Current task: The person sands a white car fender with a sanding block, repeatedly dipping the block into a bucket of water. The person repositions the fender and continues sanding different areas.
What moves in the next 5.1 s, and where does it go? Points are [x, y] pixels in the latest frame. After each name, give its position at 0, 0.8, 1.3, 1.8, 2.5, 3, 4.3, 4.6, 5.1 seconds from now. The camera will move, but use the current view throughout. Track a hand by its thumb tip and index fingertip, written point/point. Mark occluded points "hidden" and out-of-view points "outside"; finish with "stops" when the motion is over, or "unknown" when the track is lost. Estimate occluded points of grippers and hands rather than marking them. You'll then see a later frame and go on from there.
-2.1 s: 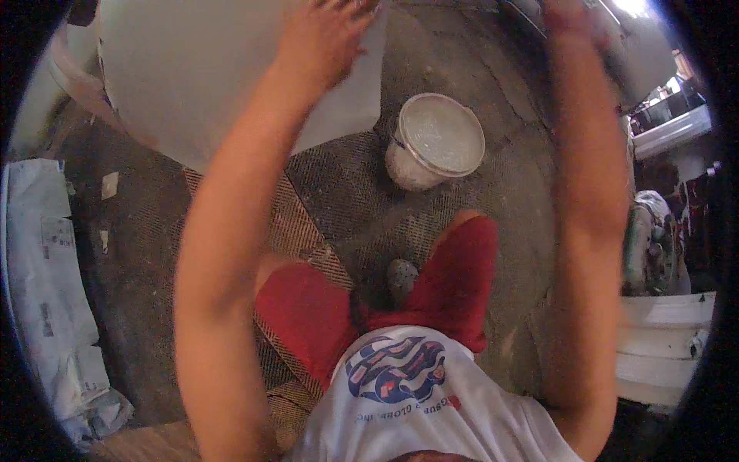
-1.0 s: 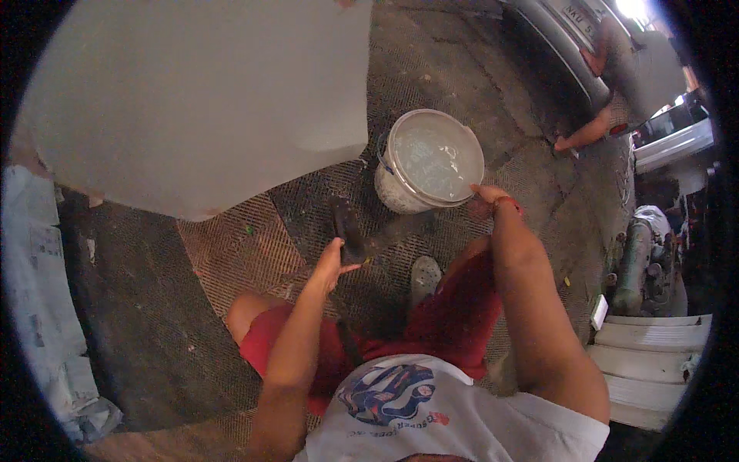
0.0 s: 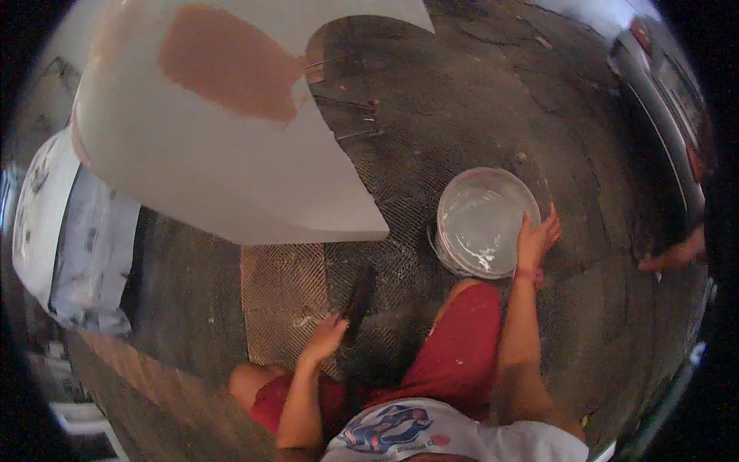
black sanding block: [359, 303] [481, 205] hidden hidden [496, 210] [436, 203] [400, 211] [408, 218] [380, 170]
white plastic bucket: [486, 223] [499, 231] stops
left hand: [341, 321]/[339, 318] [366, 276]/[351, 242] [345, 207]/[361, 152] [362, 235]/[374, 192] [360, 193]/[376, 185] [355, 202]/[374, 195] [338, 234]/[347, 240] [349, 233]/[356, 243] [341, 233]/[348, 239]
right hand: [525, 215]/[549, 204] [491, 225]/[491, 201] [483, 239]/[477, 231] [484, 254]/[482, 248] [497, 216]/[489, 207] [436, 185]/[446, 176] [384, 214]/[425, 194] [394, 213]/[437, 197] [366, 159]/[416, 136]

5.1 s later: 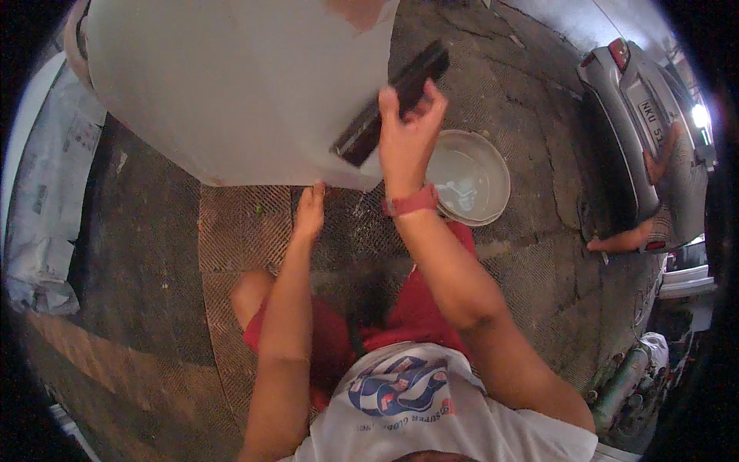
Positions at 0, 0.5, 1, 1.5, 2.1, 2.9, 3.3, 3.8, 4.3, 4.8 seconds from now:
black sanding block: [389, 104] [386, 86] [396, 71] [386, 126] [376, 104] [385, 144] [402, 111] [392, 186] [397, 105] [476, 156]
left hand: [318, 178]/[319, 188] [318, 180]/[325, 187] [326, 178]/[328, 187] [322, 174]/[330, 180] [327, 176]/[332, 185] [328, 177]/[334, 191] [329, 174]/[336, 179] [329, 175]/[333, 183] [330, 175]/[333, 186] [329, 188]/[331, 184]
right hand: [381, 91]/[424, 80] [392, 60]/[410, 57] [403, 48]/[418, 45] [384, 116]/[407, 109] [375, 84]/[428, 95] [389, 115]/[422, 125] [405, 69]/[413, 79] [394, 162]/[412, 163] [389, 83]/[437, 86] [468, 150]/[484, 139]

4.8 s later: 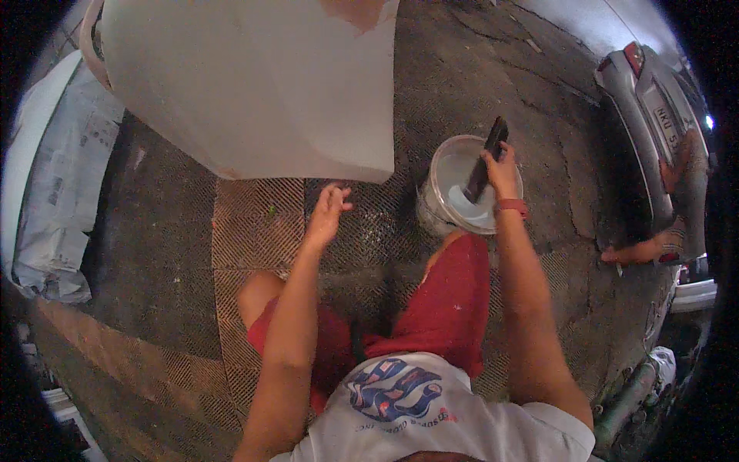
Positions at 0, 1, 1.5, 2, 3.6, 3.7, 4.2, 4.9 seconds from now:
black sanding block: [486, 159] [476, 177] hidden hidden [409, 179] [410, 176] [413, 174] [423, 101]
left hand: [338, 190]/[341, 185] [353, 203]/[365, 173] [344, 7]/outside [331, 79]/[389, 28] [341, 140]/[381, 95] [339, 155]/[381, 109] [361, 210]/[385, 179] [336, 170]/[341, 169]
right hand: [477, 153]/[494, 142] [487, 192]/[479, 168] outside unknown

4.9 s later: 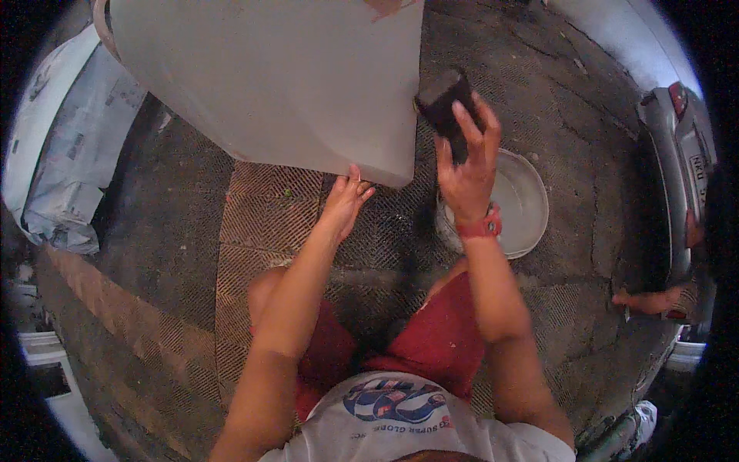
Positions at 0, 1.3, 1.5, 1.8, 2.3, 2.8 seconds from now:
black sanding block: [447, 106] [443, 94] [437, 117] [450, 77] [438, 105] [443, 99]
left hand: [350, 165]/[358, 163] [360, 169]/[364, 171] [361, 166]/[359, 172] [359, 169]/[359, 170] [363, 166]/[366, 168] [369, 167]/[365, 169]
right hand: [439, 138]/[455, 103] [428, 126]/[440, 87] [425, 142]/[438, 108] [430, 106]/[452, 62] [429, 137]/[433, 105] [436, 130]/[437, 94]

